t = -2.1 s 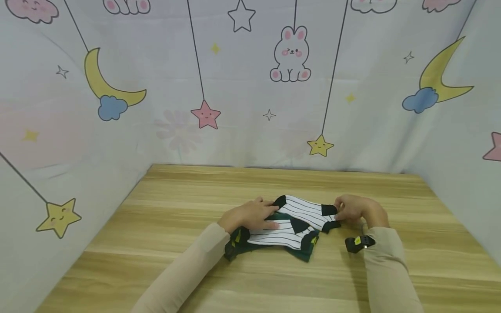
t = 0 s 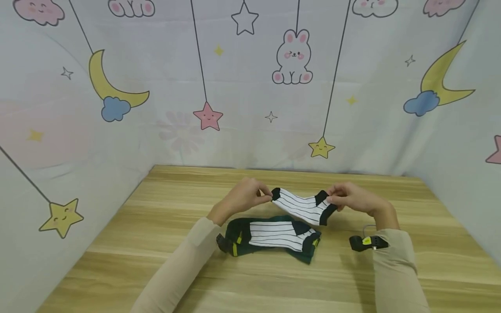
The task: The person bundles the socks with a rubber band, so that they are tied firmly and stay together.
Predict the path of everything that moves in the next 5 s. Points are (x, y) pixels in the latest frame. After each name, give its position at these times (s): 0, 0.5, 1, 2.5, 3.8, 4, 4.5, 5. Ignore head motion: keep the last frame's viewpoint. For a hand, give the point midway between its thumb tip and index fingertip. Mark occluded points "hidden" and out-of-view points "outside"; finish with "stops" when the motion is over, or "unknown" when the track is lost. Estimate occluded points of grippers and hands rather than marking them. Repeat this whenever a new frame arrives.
white striped sock with black toe and heel: (302, 207) (300, 208) (299, 204) (290, 208) (280, 221) (280, 224) (280, 230) (280, 233)
left hand: (267, 198) (264, 200) (264, 196) (254, 204) (249, 217) (249, 220) (249, 225) (248, 226)
right hand: (321, 200) (319, 198) (320, 193) (313, 194) (306, 213) (306, 215) (308, 225) (308, 230)

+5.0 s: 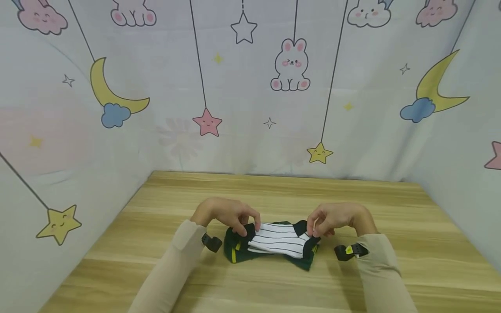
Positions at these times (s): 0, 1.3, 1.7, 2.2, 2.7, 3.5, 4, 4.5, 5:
white striped sock with black toe and heel: (279, 238) (277, 239) (277, 237) (276, 237) (274, 229) (270, 226) (266, 229) (257, 228) (257, 228)
stack of green and striped socks: (272, 246) (272, 246) (272, 246) (270, 245) (268, 237) (265, 235) (262, 236) (252, 236) (251, 236)
left hand: (247, 232) (245, 238) (246, 236) (245, 235) (245, 229) (242, 226) (237, 226) (226, 227) (230, 224)
right hand: (307, 235) (307, 242) (304, 238) (301, 238) (297, 226) (294, 223) stops

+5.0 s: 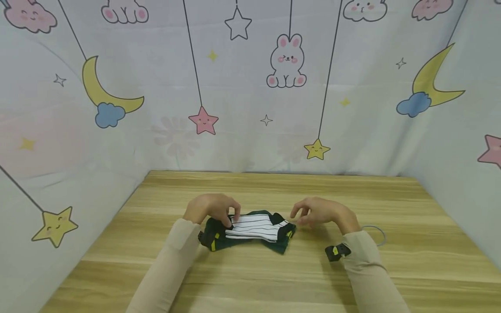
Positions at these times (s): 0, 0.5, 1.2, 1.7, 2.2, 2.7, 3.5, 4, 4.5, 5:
left hand: (229, 222) (245, 216) (263, 213) (267, 222) stops
right hand: (290, 219) (292, 218) (301, 212) (308, 210) (315, 210) (330, 210) (353, 219) (363, 229) (362, 231) (357, 226)

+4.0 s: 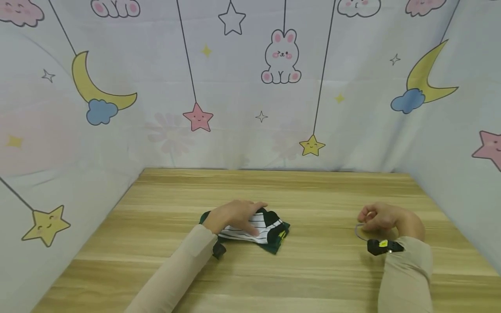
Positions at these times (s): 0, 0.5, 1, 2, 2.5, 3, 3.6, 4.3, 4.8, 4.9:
white striped sock with black toe and heel: (253, 229) (251, 229) (251, 230) (251, 226) (250, 225) (251, 221) (255, 210) (256, 205) (258, 198) (258, 196)
stack of green and striped socks: (247, 232) (244, 232) (245, 232) (247, 226) (246, 225) (246, 220) (249, 211) (250, 206) (253, 199) (253, 197)
blue rubber band: (366, 231) (366, 231) (362, 228) (338, 213) (333, 205) (323, 193) (308, 192) (304, 192) (296, 183) (295, 183)
left hand: (259, 217) (259, 218) (259, 220) (262, 206) (257, 210) (258, 207) (258, 194) (257, 191) (257, 184) (257, 183)
right hand: (357, 225) (356, 227) (352, 223) (332, 202) (325, 193) (313, 186) (301, 184) (296, 189) (284, 181) (283, 182)

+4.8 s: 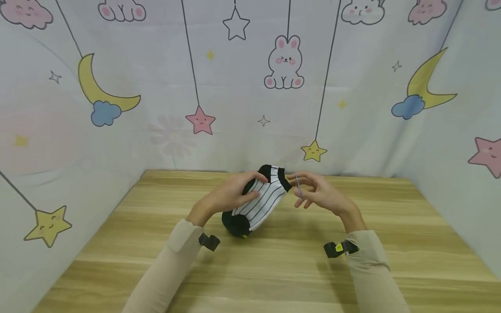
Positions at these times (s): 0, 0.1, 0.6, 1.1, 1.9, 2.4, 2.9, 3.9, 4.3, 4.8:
blue rubber band: (299, 187) (298, 187) (290, 183) (287, 185) (287, 185) (289, 179) (293, 175) (290, 176) (288, 177) (280, 190)
right hand: (286, 184) (285, 185) (277, 181) (274, 181) (273, 179) (274, 172) (280, 167) (277, 171) (275, 173) (265, 186)

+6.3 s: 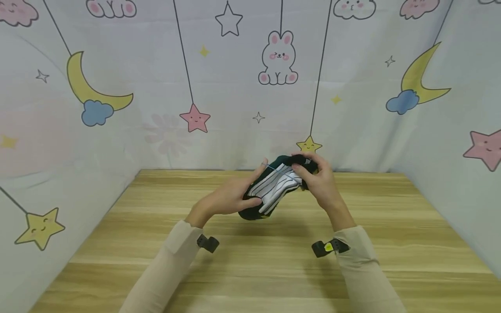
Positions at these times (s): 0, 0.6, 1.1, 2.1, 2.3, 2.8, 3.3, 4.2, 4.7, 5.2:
white striped sock with black toe and heel: (276, 185) (270, 195) (262, 199) (256, 198) (256, 199) (253, 190) (250, 183) (246, 181) (245, 183) (242, 170)
stack of green and striped socks: (274, 184) (268, 194) (261, 198) (254, 198) (254, 199) (251, 190) (247, 185) (243, 183) (244, 184) (240, 172)
blue rubber band: (278, 173) (273, 186) (271, 191) (263, 198) (264, 198) (263, 188) (265, 183) (272, 191) (272, 189) (273, 169)
left hand: (260, 180) (261, 179) (261, 180) (255, 179) (255, 178) (247, 167) (241, 161) (235, 156) (236, 158) (232, 153)
right hand: (288, 160) (276, 168) (266, 173) (262, 170) (263, 171) (270, 166) (275, 167) (290, 211) (304, 190) (297, 154)

